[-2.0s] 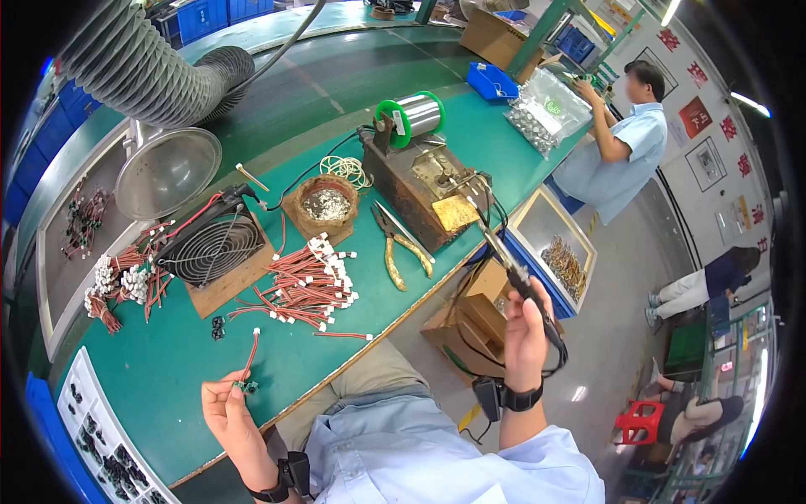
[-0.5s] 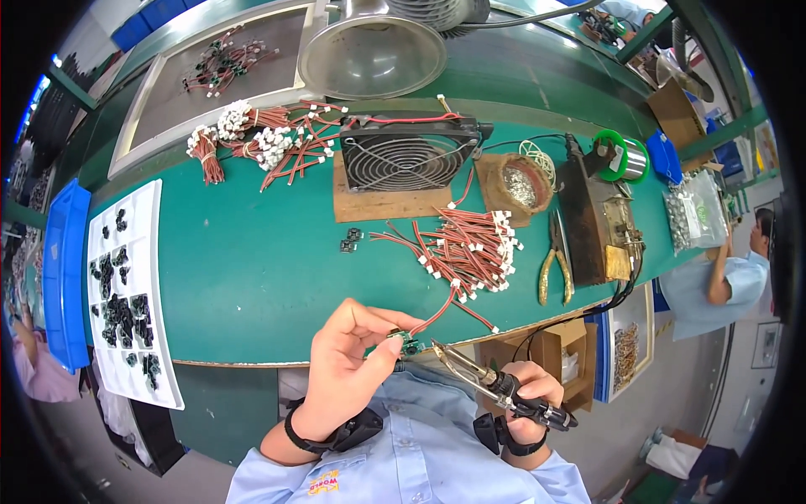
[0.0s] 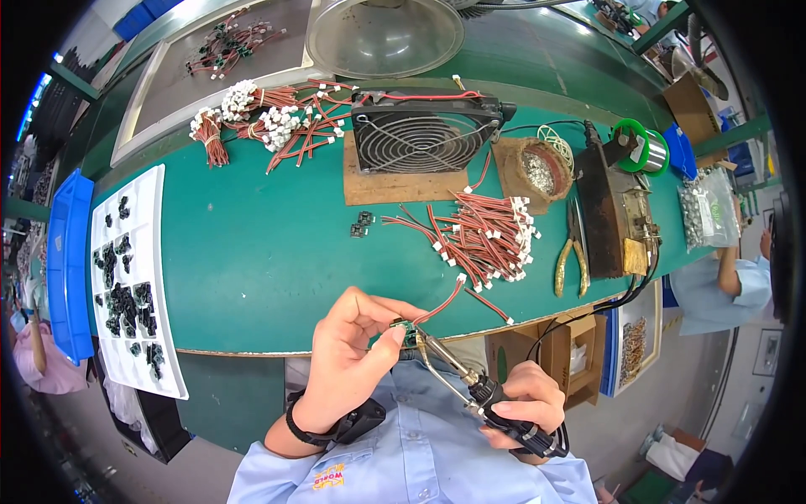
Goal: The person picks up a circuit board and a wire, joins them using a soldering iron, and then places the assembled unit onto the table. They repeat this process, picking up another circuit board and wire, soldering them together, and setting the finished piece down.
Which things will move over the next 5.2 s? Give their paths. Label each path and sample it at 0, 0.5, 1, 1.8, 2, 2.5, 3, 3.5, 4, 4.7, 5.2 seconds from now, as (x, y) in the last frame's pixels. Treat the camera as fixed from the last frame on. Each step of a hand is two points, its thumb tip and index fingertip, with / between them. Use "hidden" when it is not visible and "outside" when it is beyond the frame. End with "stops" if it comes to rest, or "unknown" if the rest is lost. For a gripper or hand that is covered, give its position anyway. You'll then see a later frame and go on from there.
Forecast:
soldering iron: (489, 397) (486, 394) (488, 393) (488, 394) (488, 394) (578, 284) (515, 285) (506, 282) (486, 305) (479, 311) (486, 301)
small green circuit board with red wire: (404, 333) (403, 333) (405, 330) (405, 328) (405, 326) (393, 340) (355, 320) (375, 324) (417, 354) hidden hidden
red wire with white connector: (489, 304) (489, 304) (489, 304) (489, 304) (489, 304) (489, 304) (477, 296) (478, 297) (442, 355) (448, 351) (455, 348)
left hand: (399, 333)/(389, 321) (402, 334)/(390, 324) (402, 333)/(391, 323) (403, 330)/(391, 323) (403, 328)/(390, 320) (380, 331)/(371, 328) (342, 315)/(335, 314) (365, 324)/(355, 317) (414, 355)/(418, 348) (424, 364)/(432, 355) (429, 369)/(437, 358)
right hand: (475, 425)/(493, 405) (474, 425)/(490, 403) (475, 424)/(492, 402) (474, 429)/(492, 404) (474, 429)/(494, 402) (565, 286)/(590, 266) (493, 313)/(495, 302) (484, 311)/(492, 298) (457, 353)/(481, 341) (452, 363)/(466, 353) (454, 359)/(475, 343)

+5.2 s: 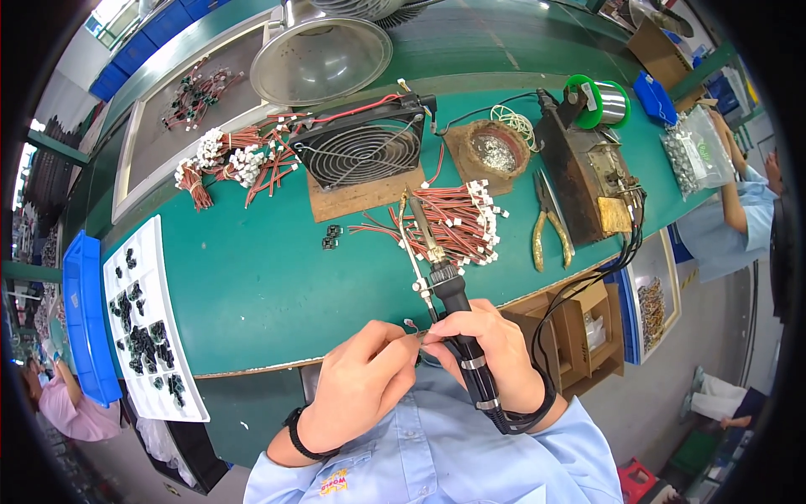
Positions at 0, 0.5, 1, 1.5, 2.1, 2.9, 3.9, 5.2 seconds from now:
soldering iron: (450, 287) (461, 278) (429, 289) (418, 290) (417, 289) (417, 286) (458, 376) hidden
small green circuit board with red wire: hidden (401, 350) (382, 348) (380, 349) (381, 349) (378, 351) (352, 307) (354, 308)
red wire with white connector: (423, 336) (426, 352) (402, 363) (401, 362) (410, 360) (417, 354) (335, 286) (336, 289)
left hand: (409, 361)/(412, 349) (392, 359)/(388, 331) (369, 347)/(384, 327) (363, 349)/(380, 329) (367, 349)/(379, 330) (370, 354)/(375, 337) (353, 308)/(348, 303) (358, 312)/(350, 306)
right hand: (432, 349)/(440, 329) (432, 351)/(461, 315) (407, 366)/(433, 331) (397, 370)/(421, 340) (400, 371)/(419, 336) (404, 367)/(419, 326) (452, 408)/(459, 380) unknown

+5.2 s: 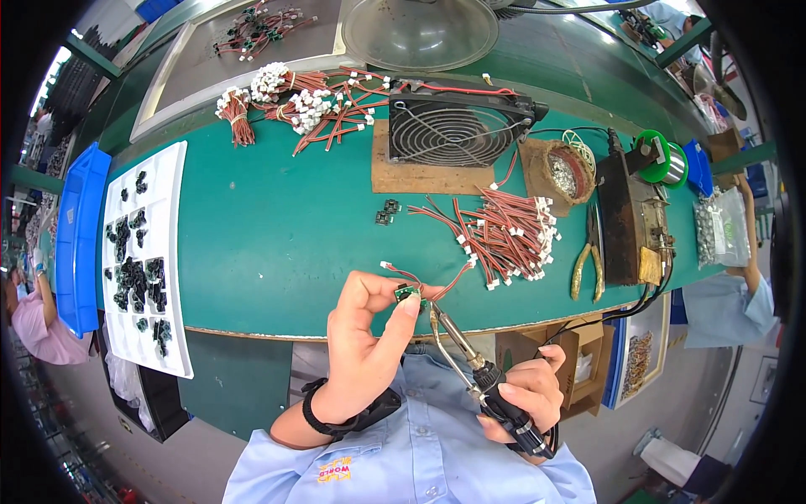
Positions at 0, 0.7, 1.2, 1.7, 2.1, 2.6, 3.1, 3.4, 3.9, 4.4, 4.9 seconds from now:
soldering iron: hidden (490, 385) (566, 335) (516, 231) (526, 236) (534, 243) (536, 252) (526, 259) (508, 290) (490, 306) (483, 305)
small green circuit board with red wire: (409, 296) (410, 297) (389, 280) (293, 173) (281, 194) stops
red wire with white connector: (403, 272) (401, 269) (397, 261) (325, 171) (315, 197) stops
small green circuit board: (388, 212) (388, 212) (388, 212) (388, 212) (388, 212) (386, 211) (398, 295) (390, 289) (438, 370) (432, 375) (433, 375)
red wire with white connector: hidden hidden hidden hidden hidden hidden (488, 291) (480, 306) (459, 363) (455, 382) (456, 381)
left hand: (410, 301)/(402, 292) (413, 301)/(399, 293) (387, 280)/(389, 271) (282, 165)/(286, 171) (281, 191)/(271, 195) (381, 225)/(379, 205) (394, 295)/(402, 286) (385, 290)/(385, 277) (435, 371)/(434, 353) (413, 369)/(423, 352) (414, 370)/(424, 353)

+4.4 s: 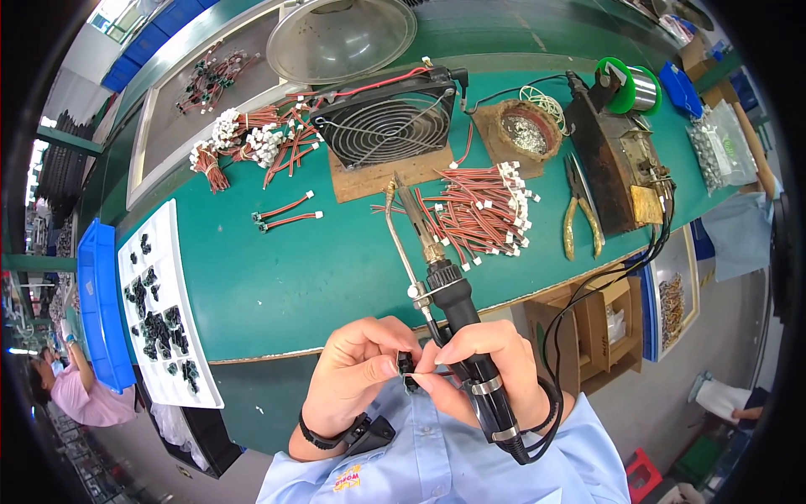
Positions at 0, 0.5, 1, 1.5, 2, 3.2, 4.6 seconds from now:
soldering iron: (450, 290) (444, 289) (442, 284) (443, 280) (446, 281) (530, 321) (477, 358)
small green circuit board: (407, 368) (408, 367) (411, 365) (415, 361) (420, 360) (389, 302) (373, 290)
red wire with white connector: (426, 373) (430, 371) (437, 367) (441, 364) (445, 363) (427, 271) (414, 262)
left hand: (388, 365)/(400, 347) (390, 365)/(402, 347) (395, 365)/(406, 345) (396, 364)/(409, 341) (399, 367)/(410, 344) (387, 294)/(379, 294) (382, 291)/(367, 289)
right hand: (417, 375)/(452, 348) (417, 377)/(446, 342) (423, 369)/(444, 335) (424, 368)/(446, 331) (431, 370)/(450, 332) (504, 393)/(561, 320) (471, 388)/(470, 369)

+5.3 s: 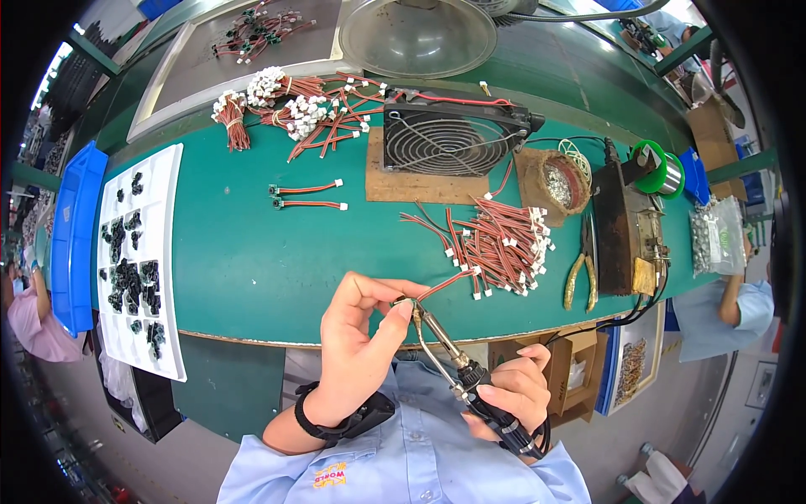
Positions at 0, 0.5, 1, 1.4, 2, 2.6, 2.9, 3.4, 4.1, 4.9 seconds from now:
soldering iron: (475, 383) (473, 383) (474, 386) (571, 323) (554, 285) (522, 247) (557, 251) (579, 260) (536, 292) (526, 299)
small green circuit board: (404, 304) (405, 302) (407, 303) (411, 317) (365, 311) (342, 311) (361, 308) (390, 313) (448, 360) (440, 338)
red wire with white connector: (445, 282) (446, 282) (448, 281) (453, 289) (411, 284) (375, 275) (393, 273) (429, 286) (450, 307) (475, 332)
red wire with white connector: hidden hidden hidden hidden hidden (478, 260) (509, 266) (530, 278) (480, 343) (468, 363)
left hand: (404, 304)/(394, 301) (407, 304)/(394, 299) (408, 304)/(396, 300) (399, 304)/(392, 303) (353, 307)/(351, 307) (330, 306)/(329, 301) (353, 312)/(346, 299) (392, 321)/(387, 300) (446, 371)/(467, 338) (436, 343)/(437, 322)
right hand: (462, 409)/(474, 391) (459, 410)/(475, 390) (460, 415)/(477, 394) (540, 343)/(580, 315) (521, 289)/(540, 276) (492, 270)/(504, 255) (503, 273)/(543, 260) (522, 285)/(570, 269) (475, 347)/(521, 327) (475, 366)/(525, 330)

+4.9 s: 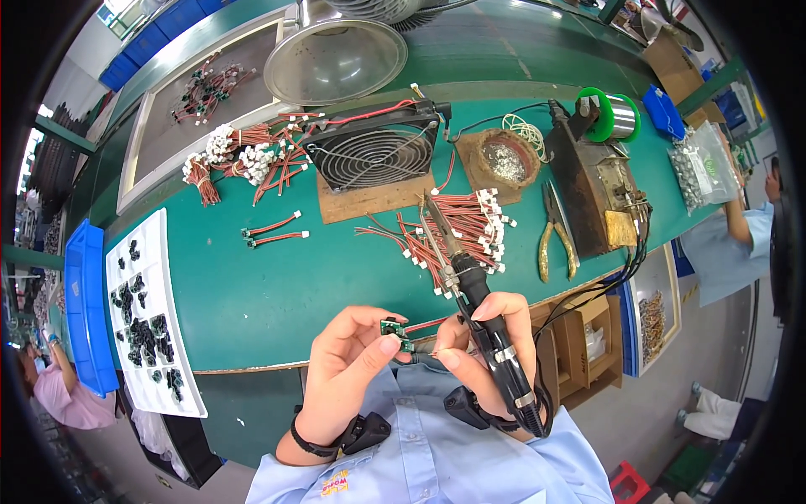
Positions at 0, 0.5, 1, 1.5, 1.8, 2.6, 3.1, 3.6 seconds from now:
soldering iron: (472, 282) (452, 290) stops
small green circuit board: (397, 335) (399, 345) (396, 349) stops
red wire with white connector: (429, 324) (420, 336) (414, 342) stops
red wire with white connector: (426, 354) (413, 367) (416, 371) (422, 371) (423, 370) (421, 370) (426, 368) (429, 370)
left hand: (392, 340)/(393, 321) (382, 340)/(406, 329) (379, 347)/(401, 336) (385, 346)/(391, 334) (388, 349)/(392, 334) (390, 354)/(390, 333) (390, 353)/(404, 337) (389, 354)/(402, 337)
right hand: (437, 356)/(476, 312) (421, 368)/(453, 330) (414, 375)/(448, 336) stops

